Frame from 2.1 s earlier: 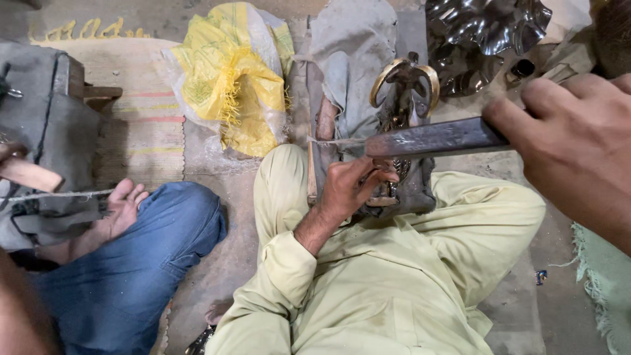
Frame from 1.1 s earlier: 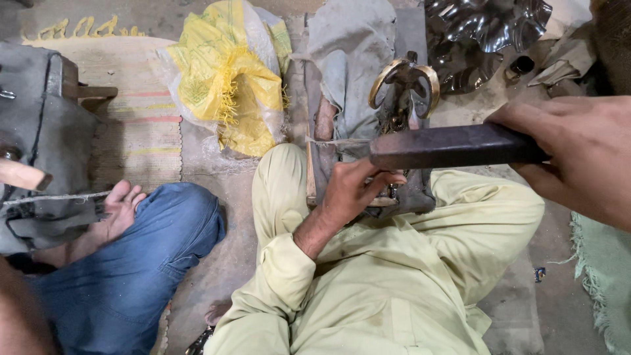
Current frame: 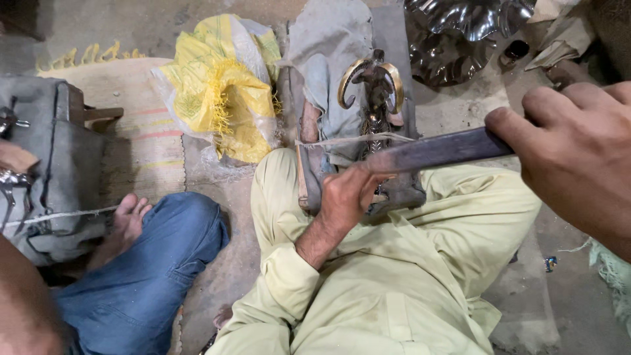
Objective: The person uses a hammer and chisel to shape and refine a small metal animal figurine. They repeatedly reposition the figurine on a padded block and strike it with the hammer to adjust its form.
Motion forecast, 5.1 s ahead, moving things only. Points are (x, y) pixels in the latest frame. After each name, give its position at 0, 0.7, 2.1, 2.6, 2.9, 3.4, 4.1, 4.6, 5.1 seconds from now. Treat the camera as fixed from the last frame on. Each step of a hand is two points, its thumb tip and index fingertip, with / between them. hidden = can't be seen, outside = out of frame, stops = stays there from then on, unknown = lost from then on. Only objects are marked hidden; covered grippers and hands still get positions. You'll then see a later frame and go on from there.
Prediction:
dark wooden mallet stick: (458, 147) (492, 150) (488, 160) (491, 170) (489, 188) (487, 185) (418, 234) stops
small brown-handled chisel: hidden (375, 163) (387, 177) (392, 180) (397, 183) (406, 187) (311, 142) (260, 118) hidden
metal ram figurine with gold horns: (376, 126) (376, 126) (376, 126) (376, 126) (376, 126) (376, 126) (376, 126) (377, 129) (431, 101)
grey rope strap: (350, 139) (350, 139) (350, 139) (350, 139) (350, 139) (350, 139) (359, 155) (337, 158) (389, 172)
left hand: (377, 175)/(376, 166) (381, 172)/(376, 157) (381, 178)/(382, 166) (382, 182)/(394, 166) (385, 189)/(400, 176) (385, 189)/(399, 176) (302, 151)/(298, 131) (265, 92)/(273, 97) (335, 144)/(307, 120)
right hand: (525, 138)/(510, 123) (510, 164)/(508, 132) (522, 164)/(522, 143) (529, 180)/(528, 154) (532, 180)/(524, 163) (523, 191)/(521, 170) (440, 211)/(449, 189) (369, 176)/(397, 121) (447, 158)/(436, 133)

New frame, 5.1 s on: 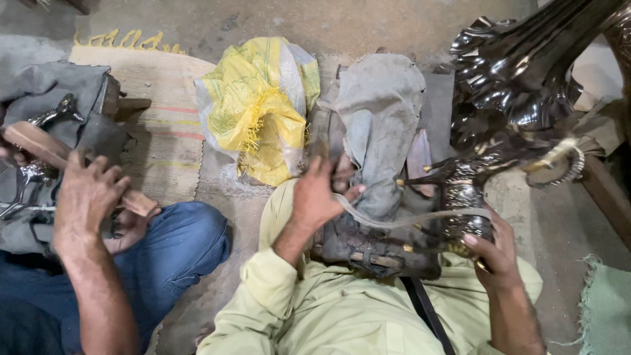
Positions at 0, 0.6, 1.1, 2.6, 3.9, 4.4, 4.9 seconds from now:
metal ram figurine with gold horns: (467, 185) (394, 162) (388, 168) (382, 166) stops
grey rope strap: (399, 223) (372, 199) (370, 187) (365, 194) (350, 190) (350, 192) (357, 192)
left hand: (358, 193)/(335, 161) (331, 228)/(331, 224) (303, 195)/(300, 202) (339, 165)/(343, 166) (311, 152)/(311, 153) (309, 156)/(297, 167) (313, 191)/(321, 184)
right hand: (469, 239)/(460, 207) (413, 194)/(390, 187) (409, 210)/(427, 183) (403, 226)/(412, 221) (404, 219)/(410, 211) stops

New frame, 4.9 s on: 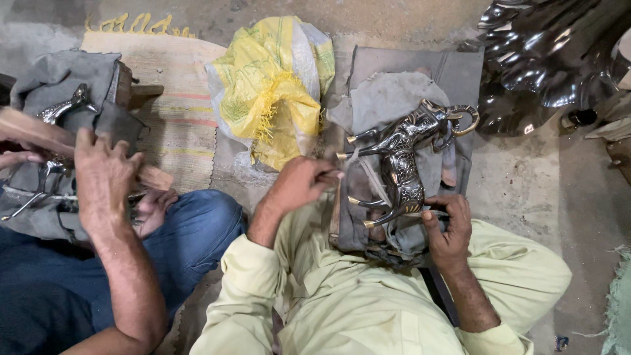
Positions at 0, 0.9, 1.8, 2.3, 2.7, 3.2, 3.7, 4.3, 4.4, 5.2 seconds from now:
dark wooden mallet stick: (440, 290) (440, 290) (440, 290) (440, 290) (440, 290) (445, 286) (498, 280) (556, 195) (548, 177) (559, 183)
small brown-handled chisel: hidden hidden hidden hidden hidden (332, 172) (432, 150) (457, 174) (461, 179) (456, 180)
grey rope strap: (375, 181) (379, 182) (375, 183) (374, 184) (374, 186) (438, 215) stops
left hand: (328, 180)/(337, 173) (363, 136)/(358, 124) (358, 138)/(366, 135) (363, 139)/(353, 132) (315, 160)/(319, 135) (336, 181)/(333, 157) (430, 189)/(428, 165) (443, 195)/(449, 173) (441, 197)/(450, 174) (435, 199)/(448, 176)
right hand: (424, 210)/(430, 202) (426, 208)/(432, 201) (425, 210)/(431, 204) (427, 209)/(431, 203) (445, 212)/(442, 201) (428, 277)/(442, 257) (495, 267)/(479, 269) (530, 203)/(548, 180) (550, 202)/(563, 181) (546, 209)/(560, 188)

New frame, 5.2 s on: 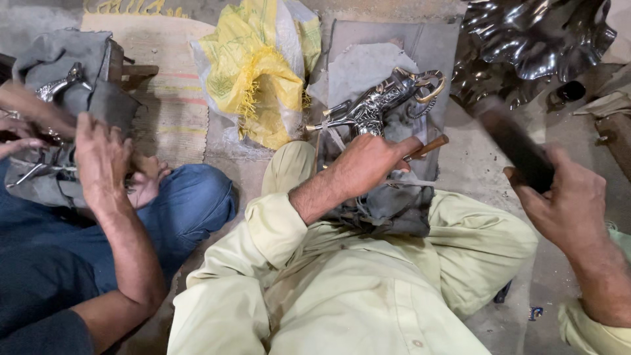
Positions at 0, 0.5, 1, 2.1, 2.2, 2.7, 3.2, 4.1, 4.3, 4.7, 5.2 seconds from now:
dark wooden mallet stick: (520, 150) (496, 160) (518, 147) (477, 148) (510, 126) (465, 143) (466, 120) (417, 127) (416, 124) (424, 111) (417, 138)
small brown-handled chisel: (424, 149) (419, 153) (415, 153) (400, 156) (401, 154) (390, 154) (382, 148) (364, 158) (367, 159) (372, 160) (371, 169)
left hand: (404, 168)/(416, 145) (396, 166)/(414, 146) (400, 169)/(407, 149) (386, 169)/(398, 150) (389, 170)/(393, 152) (386, 170)/(385, 151) (367, 166)/(375, 147) (372, 166)/(366, 154) (371, 168)/(365, 153) (375, 174)/(369, 159) (370, 177)/(370, 163)
right hand: (511, 178)/(525, 157) (510, 178)/(522, 156) (507, 174)/(526, 155) (512, 163)/(520, 142) (511, 157)/(523, 140) (506, 153)/(508, 132) (499, 142)/(500, 117) (483, 129)/(478, 104) (480, 124)/(480, 98) (478, 123)/(478, 99) (492, 140)/(479, 110)

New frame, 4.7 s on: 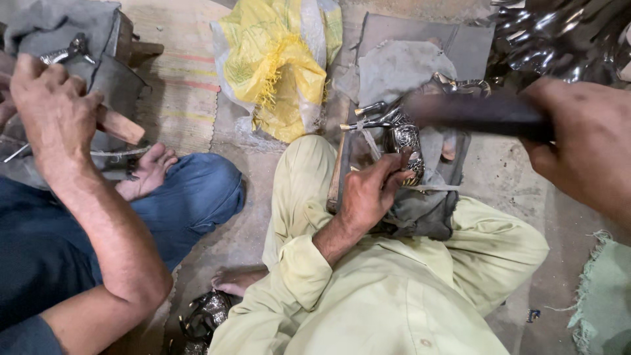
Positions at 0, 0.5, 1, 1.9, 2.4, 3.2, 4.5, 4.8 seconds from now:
dark wooden mallet stick: (490, 116) (481, 144) (500, 153) (546, 134) (500, 166) (556, 171) (535, 172) (559, 173)
small brown-handled chisel: (402, 161) (401, 170) (407, 167) (415, 163) (416, 164) (451, 159) (445, 161) (444, 161)
left hand: (404, 175)/(400, 160) (398, 178)/(401, 164) (394, 178)/(405, 159) (403, 183)/(407, 164) (400, 180)/(412, 163) (434, 176)/(444, 153) (426, 176)/(442, 154) (421, 176)/(440, 156)
right hand: (521, 131)/(524, 106) (535, 149)/(525, 118) (546, 171)/(546, 141) (541, 172)/(556, 151) (532, 191)/(535, 163) (525, 189)/(550, 170) (531, 197)/(551, 179) (529, 192)/(555, 177)

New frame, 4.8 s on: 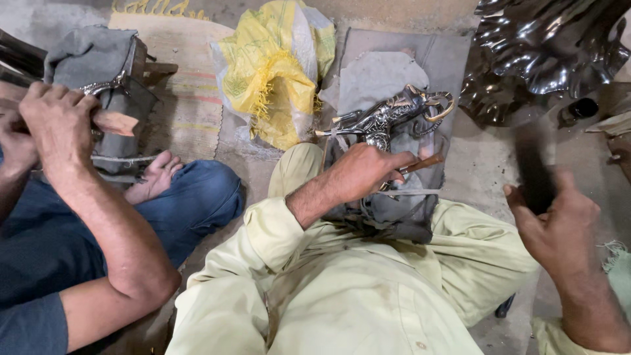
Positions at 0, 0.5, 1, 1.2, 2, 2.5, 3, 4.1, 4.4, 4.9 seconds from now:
dark wooden mallet stick: (535, 176) (491, 180) (482, 175) (480, 173) (478, 151) (485, 140) (468, 163) (479, 142) (470, 146) (494, 130)
small brown-handled chisel: (420, 165) (413, 167) (404, 168) (401, 169) (387, 161) (383, 161) (390, 144) (389, 156) (384, 153) (388, 158)
left hand: (399, 179)/(415, 160) (390, 180)/(407, 163) (391, 181)/(396, 167) (388, 180)/(395, 166) (382, 182)/(382, 161) (380, 183)/(377, 162) (381, 169)/(385, 144) (380, 172)/(382, 158) (377, 171)/(378, 153) (379, 177)/(381, 155)
right hand: (506, 194)/(532, 179) (508, 194)/(528, 179) (509, 191)/(515, 173) (511, 188)/(521, 175) (500, 171)/(513, 151) (497, 170)/(502, 146) (461, 195)/(473, 166) (503, 162)/(512, 136) (503, 161)/(506, 137) (505, 160)/(506, 129)

